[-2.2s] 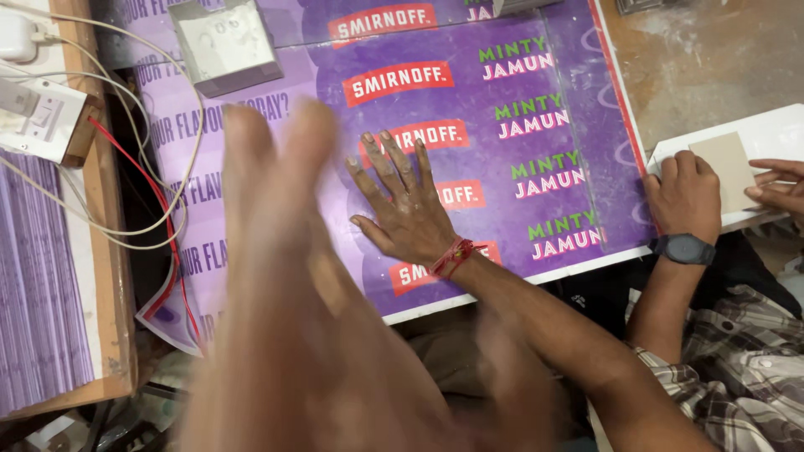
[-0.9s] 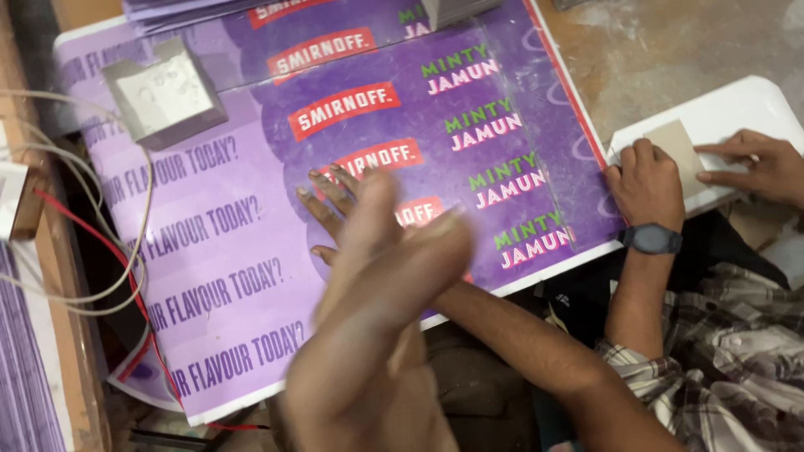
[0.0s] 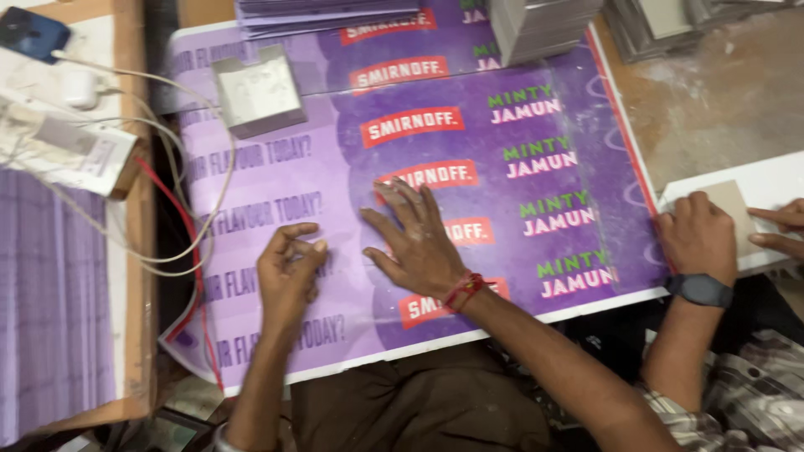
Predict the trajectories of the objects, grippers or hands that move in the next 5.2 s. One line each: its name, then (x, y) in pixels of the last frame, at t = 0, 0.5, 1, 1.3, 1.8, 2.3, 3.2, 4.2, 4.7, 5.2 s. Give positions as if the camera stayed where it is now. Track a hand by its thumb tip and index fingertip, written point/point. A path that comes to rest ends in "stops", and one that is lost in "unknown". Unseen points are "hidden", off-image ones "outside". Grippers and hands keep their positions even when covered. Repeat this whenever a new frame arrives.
left hand: (326, 252)/(318, 236) (331, 247)/(323, 240) (338, 246)/(330, 239) stops

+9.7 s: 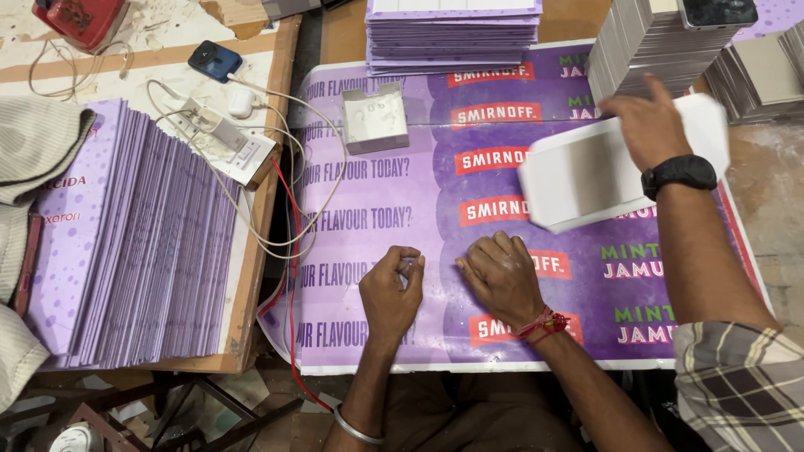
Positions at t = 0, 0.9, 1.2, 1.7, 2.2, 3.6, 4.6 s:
white and lilac box cover with grey card panel: (624, 163) (550, 248) (513, 313) (488, 328) (452, 315) (475, 291) (468, 285)
left hand: (421, 258)/(415, 256) (428, 261)/(418, 256) (466, 291)/(422, 261) (428, 330)/(417, 266) (396, 297)/(399, 273) (402, 291)/(411, 269) (430, 293)/(426, 260)
right hand: (458, 261)/(473, 266) (481, 339)/(514, 266) (484, 381)/(474, 333) (444, 413)/(440, 365) (475, 309)/(462, 271) (494, 286)/(480, 249) (473, 290)/(470, 249)

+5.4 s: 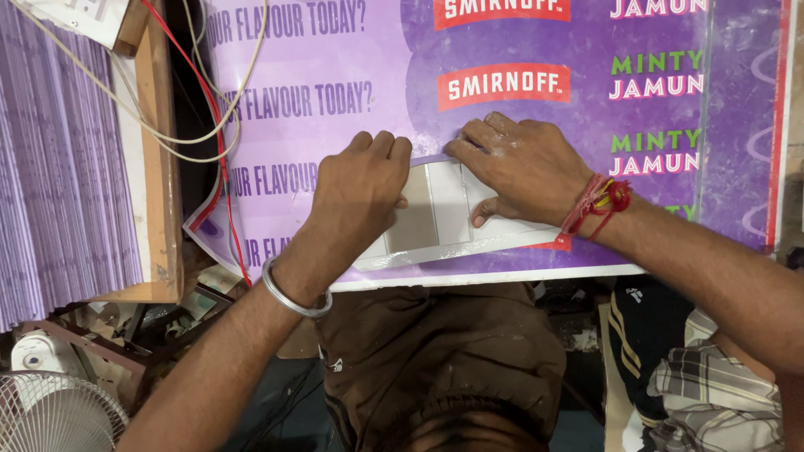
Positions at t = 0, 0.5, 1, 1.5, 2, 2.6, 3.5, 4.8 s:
white and lilac box cover with grey card panel: (450, 211) (451, 209) (451, 210) (447, 225) (431, 74) (453, 196) (441, 216) (463, 230)
left hand: (397, 203)/(395, 167) (397, 213)/(400, 180) (463, 225)/(397, 165) (467, 241)/(455, 201) (437, 260)/(353, 199) (394, 191)/(403, 157) (484, 213)/(447, 159) (415, 240)/(374, 182)
right hand: (478, 228)/(456, 151) (479, 225)/(460, 167) (482, 223)/(489, 151) (479, 224)/(469, 152) (531, 156)/(532, 120) (507, 190)/(495, 109) (489, 203)/(479, 184) (468, 202)/(472, 189)

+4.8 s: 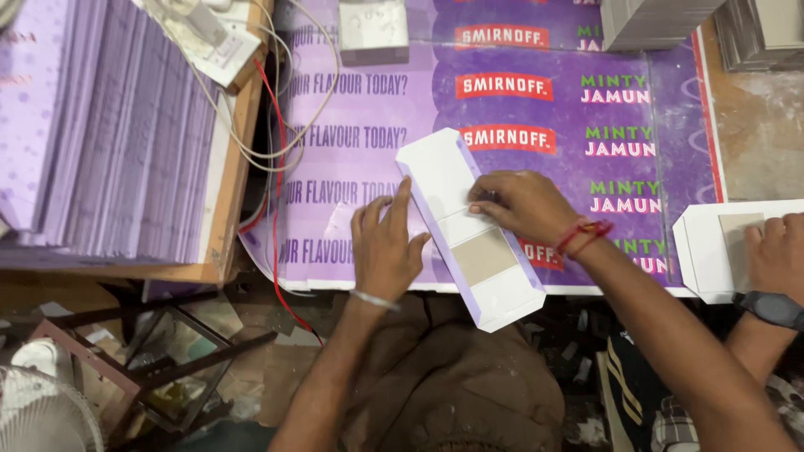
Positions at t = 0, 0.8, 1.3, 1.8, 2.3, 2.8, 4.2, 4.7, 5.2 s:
white and lilac box cover with grey card panel: (469, 230) (469, 220) (469, 216) (471, 220) (473, 225) (462, 228) (454, 213) (445, 223) (446, 234)
left hand: (430, 237)/(404, 181) (425, 187)/(377, 116) (428, 186)/(373, 114) (429, 187)/(376, 118) (426, 188)/(381, 119) (420, 179)/(398, 141) (446, 182)/(419, 118) (469, 191)/(415, 144) (418, 265)/(394, 257)
right hand: (473, 210)/(476, 202) (471, 175)/(472, 134) (471, 174)/(469, 131) (470, 176)/(469, 134) (471, 180)/(472, 138) (466, 175)/(472, 121) (446, 157)/(452, 131) (446, 161)/(464, 147) (448, 165)/(469, 143)

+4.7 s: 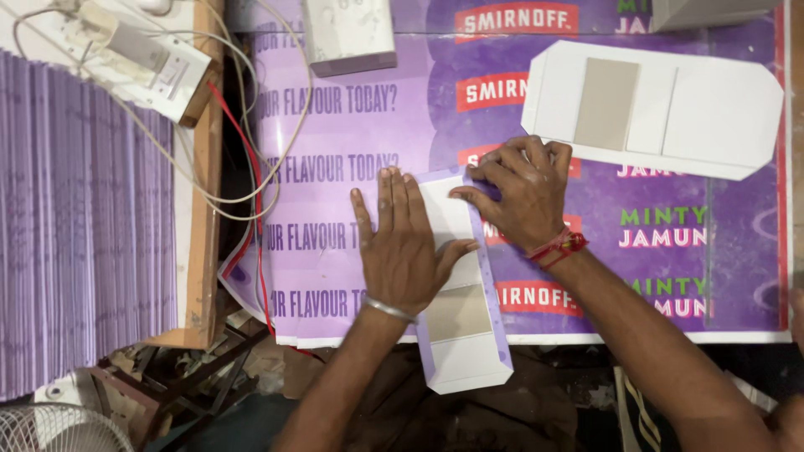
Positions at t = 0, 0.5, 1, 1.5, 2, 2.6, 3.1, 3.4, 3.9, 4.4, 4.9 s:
white and lilac box cover with grey card panel: (450, 276) (450, 282) (473, 304) (469, 300) (480, 266) (467, 280) (464, 274) (465, 277) (454, 291) (448, 301) (445, 308)
left hand: (480, 241)/(414, 175) (417, 327)/(390, 314) (463, 364)/(408, 322) (395, 277)/(428, 253) (444, 301)/(428, 262) (430, 274)/(406, 192) (424, 271)/(405, 159) (420, 271)/(423, 157) (422, 227)/(407, 177) (416, 234)/(416, 200) (412, 228)/(392, 220)
right hand: (453, 192)/(477, 173) (455, 198)/(482, 169) (467, 218)/(472, 181) (543, 286)/(594, 240) (542, 305)/(561, 303) (488, 221)/(496, 195) (482, 220)/(498, 171) (482, 219)/(499, 168) (480, 242)/(482, 172) (467, 239)/(471, 190) (459, 235)/(464, 214)

